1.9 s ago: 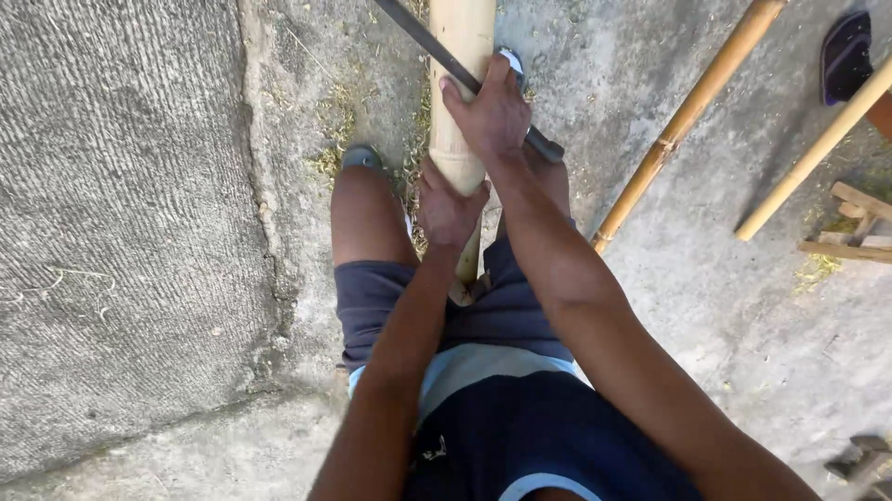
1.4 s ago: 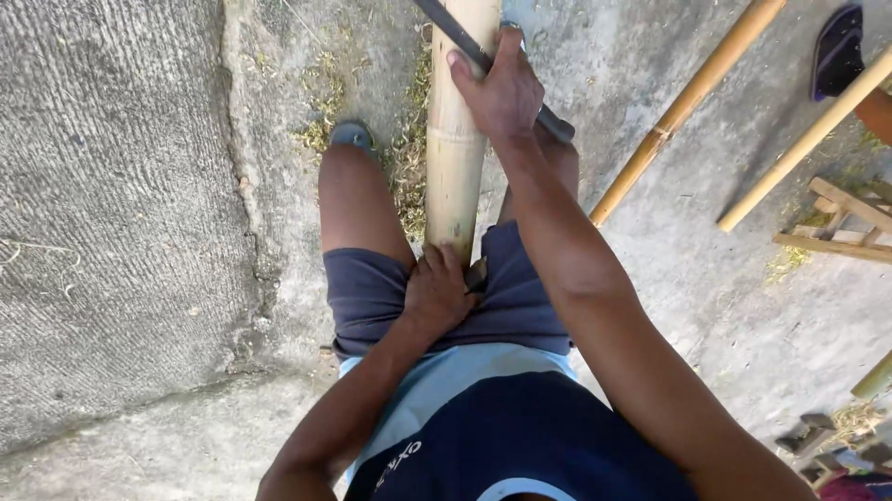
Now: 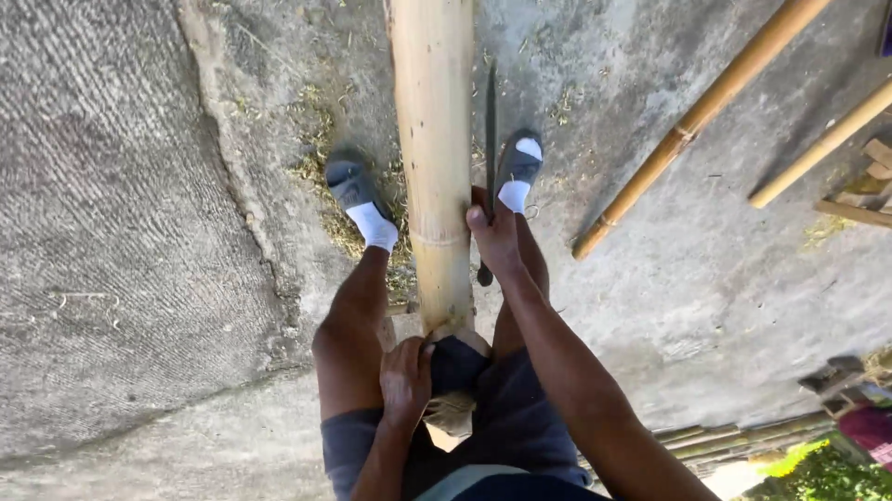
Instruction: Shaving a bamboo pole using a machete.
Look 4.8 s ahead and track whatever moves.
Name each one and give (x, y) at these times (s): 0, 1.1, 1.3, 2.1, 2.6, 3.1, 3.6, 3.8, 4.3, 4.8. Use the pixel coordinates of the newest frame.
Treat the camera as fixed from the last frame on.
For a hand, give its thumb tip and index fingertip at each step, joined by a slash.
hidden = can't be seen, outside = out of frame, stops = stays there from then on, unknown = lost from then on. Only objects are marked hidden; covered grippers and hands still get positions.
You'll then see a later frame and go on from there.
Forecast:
thick pale bamboo pole: (436, 181) (442, 140) (439, 147) (454, 141) (454, 147) (442, 157) (430, 156) (435, 148) (421, 130) (424, 135)
machete with dark handle: (491, 174) (481, 195) (479, 191) (496, 137) (489, 178) (483, 168) (470, 148) (490, 160) (463, 198) (462, 192)
left hand: (427, 336)/(423, 331) (438, 374)/(445, 335) (452, 371)/(443, 324) (478, 279)/(411, 245) (470, 318)/(434, 279) (462, 357)/(412, 324) (461, 341)/(418, 328) (465, 350)/(418, 324) (444, 357)/(407, 307) (453, 346)/(411, 312)
right hand: (473, 199)/(468, 182) (454, 211)/(456, 205) (459, 215)/(460, 204) (493, 167)/(460, 162) (450, 215)/(475, 180) (463, 210)/(449, 192) (475, 173)/(436, 174) (480, 191)/(449, 189) (422, 243)/(442, 192) (423, 247)/(443, 193)

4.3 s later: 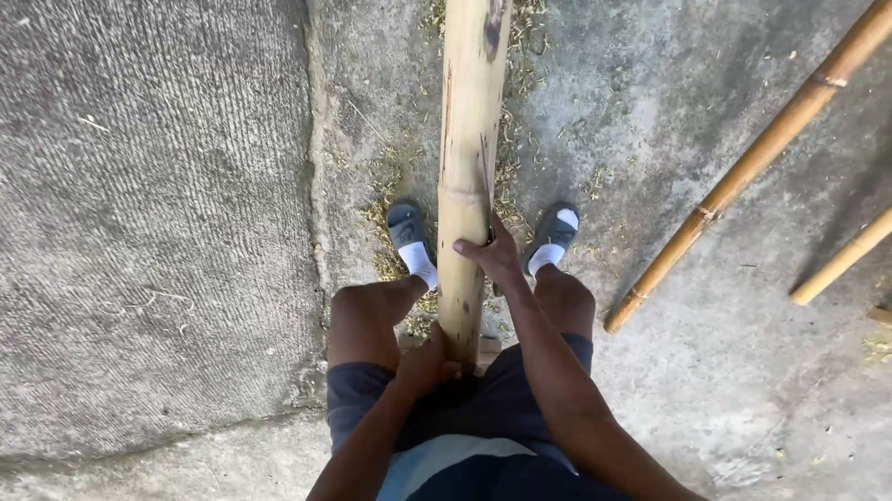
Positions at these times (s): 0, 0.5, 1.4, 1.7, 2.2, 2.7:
thick pale bamboo pole: (467, 164) (471, 165) (468, 194) (467, 203) (458, 203) (468, 155)
machete with dark handle: (493, 216) (493, 207) (493, 190) (514, 204) (519, 225) (509, 217)
left hand: (460, 376)/(431, 324) (470, 362)/(434, 325) (496, 262)/(437, 228) (493, 256)/(432, 224) (493, 221)/(430, 201) (488, 191)/(431, 180)
right hand: (455, 247)/(477, 213) (456, 247)/(478, 211) (462, 219)/(497, 190) (500, 220)/(528, 185) (511, 236)/(531, 212) (506, 233)/(522, 215)

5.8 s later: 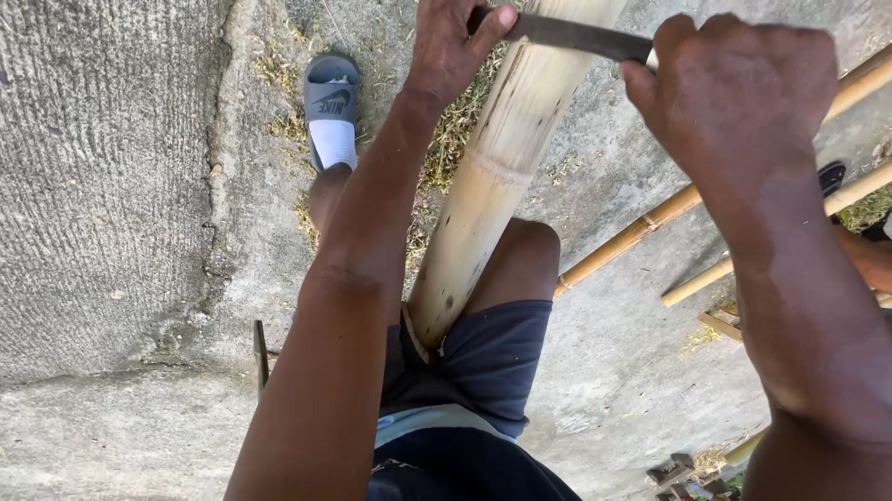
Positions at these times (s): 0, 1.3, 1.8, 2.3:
machete with dark handle: (613, 45) hidden (618, 6) (557, 112)
right hand: (625, 69)/(689, 60) outside (638, 26)/(698, 23) (584, 138)/(638, 150)

